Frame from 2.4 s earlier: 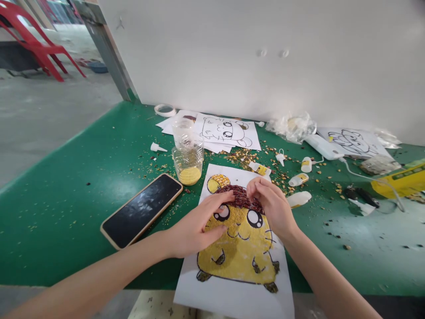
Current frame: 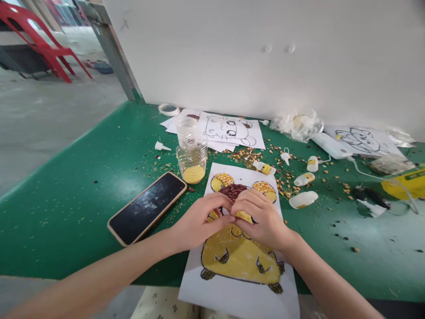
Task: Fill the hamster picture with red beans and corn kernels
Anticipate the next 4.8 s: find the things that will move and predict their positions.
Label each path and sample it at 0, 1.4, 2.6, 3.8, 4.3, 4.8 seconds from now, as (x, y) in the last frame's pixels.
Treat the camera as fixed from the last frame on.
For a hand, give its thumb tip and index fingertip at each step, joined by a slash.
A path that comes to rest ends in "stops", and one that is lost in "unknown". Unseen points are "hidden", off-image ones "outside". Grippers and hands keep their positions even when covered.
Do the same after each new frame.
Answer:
left hand: (236, 217)/(236, 220) (207, 187)/(205, 191) (223, 202)/(231, 203) (219, 200)/(229, 198) (219, 198)/(226, 196) (218, 198)/(221, 193)
right hand: (235, 214)/(233, 218) (248, 190)/(249, 195) (241, 199)/(237, 200) (232, 205)/(229, 210) (257, 194)/(255, 197) (281, 213)/(272, 213)

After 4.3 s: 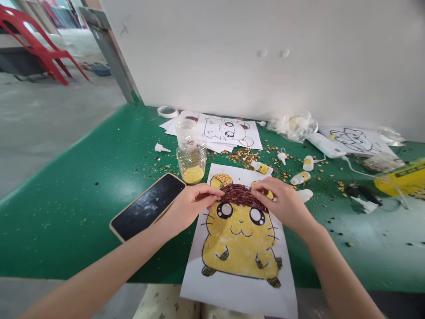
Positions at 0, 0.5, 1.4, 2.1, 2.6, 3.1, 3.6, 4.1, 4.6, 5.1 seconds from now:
left hand: (219, 198)/(225, 195) (218, 197)/(220, 192) (203, 193)/(220, 190) (216, 211)/(238, 196) (217, 218)/(239, 198) (216, 212)/(238, 191) (216, 216)/(238, 196) (218, 217)/(239, 196) stops
right hand: (255, 192)/(253, 196) (278, 211)/(270, 211) (269, 187)/(264, 186) (239, 197)/(231, 192) (238, 195)/(232, 195) (240, 196)/(234, 193) (238, 195)/(231, 195) (239, 193)/(236, 197) (240, 192)/(237, 195) (243, 195)/(236, 194)

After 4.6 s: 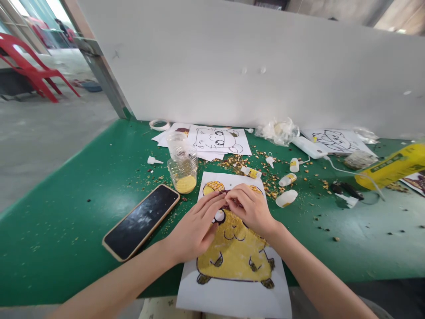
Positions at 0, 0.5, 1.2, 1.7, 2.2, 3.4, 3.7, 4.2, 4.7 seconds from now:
left hand: (210, 224)/(230, 203) (211, 224)/(231, 203) (210, 220)/(228, 205) (210, 221)/(230, 207) (209, 219)/(228, 209) (208, 221)/(231, 209) (208, 222)/(231, 212) stops
right hand: (230, 198)/(227, 201) (232, 201)/(225, 200) (229, 202)/(227, 206) (233, 201)/(228, 204) (232, 205)/(225, 206) (236, 204)/(228, 206) (235, 207)/(228, 214) (237, 203)/(231, 207) (235, 208)/(231, 216)

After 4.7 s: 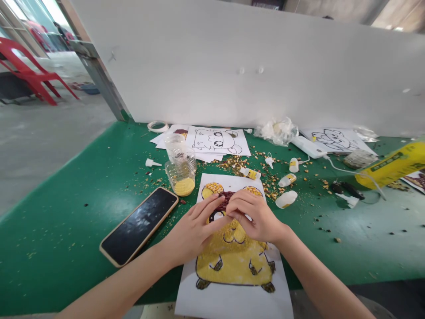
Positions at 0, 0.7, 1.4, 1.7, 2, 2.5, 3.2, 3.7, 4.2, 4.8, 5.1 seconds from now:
smartphone in beige case: (140, 226) (148, 217) (140, 223) (158, 232) (204, 238) (205, 246) (206, 246) (207, 245) (207, 243) (208, 241) (195, 245)
left hand: (208, 226)/(231, 216) (156, 224)/(142, 204) (153, 226)/(130, 204) (177, 238)/(132, 212) (220, 248)/(185, 210) (188, 236)/(216, 228) (191, 238)/(212, 225) (202, 295)/(214, 241) (194, 293)/(213, 239) (197, 290)/(212, 238) (174, 251)/(203, 244)
right hand: (234, 211)/(230, 219) (240, 198)/(241, 207) (239, 192)/(239, 200) (229, 203)/(219, 197) (228, 189)/(203, 174) (236, 184)/(190, 189) (231, 193)/(193, 190) (225, 192)/(194, 189) (228, 189)/(193, 188) (224, 189)/(193, 189) (226, 183)/(204, 181)

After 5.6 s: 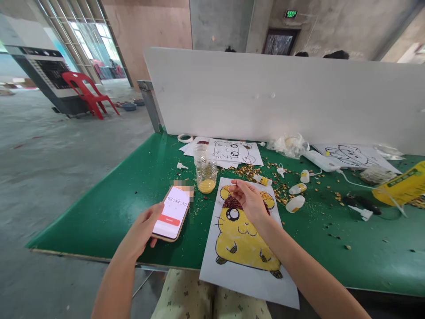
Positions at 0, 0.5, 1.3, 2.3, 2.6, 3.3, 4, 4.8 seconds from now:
left hand: (169, 205)/(171, 211) (166, 199)/(161, 198) (239, 210)/(235, 221) (241, 212)/(238, 211) (241, 211)/(238, 213) (240, 210)/(238, 212) (240, 209)/(238, 213) (243, 211)/(239, 213)
right hand: (239, 180)/(233, 182) (250, 179)/(244, 181) (253, 185)/(254, 193) (239, 210)/(240, 213) (239, 209)/(240, 213) (239, 209)/(240, 212) (239, 208)/(241, 211) (239, 209)/(239, 208)

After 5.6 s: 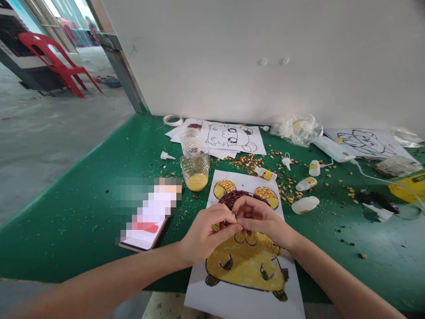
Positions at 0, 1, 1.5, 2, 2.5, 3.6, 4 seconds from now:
left hand: (240, 226)/(236, 234) (234, 216)/(240, 223) (235, 220)/(237, 230) (234, 222)/(237, 231) (234, 220)/(243, 220) (235, 221)/(243, 222) (234, 220)/(241, 225)
right hand: (239, 222)/(235, 214) (243, 214)/(239, 211) (241, 218)/(236, 217) (241, 217)/(238, 222) (245, 212)/(241, 215) (245, 212)/(243, 216) (244, 216)/(241, 222)

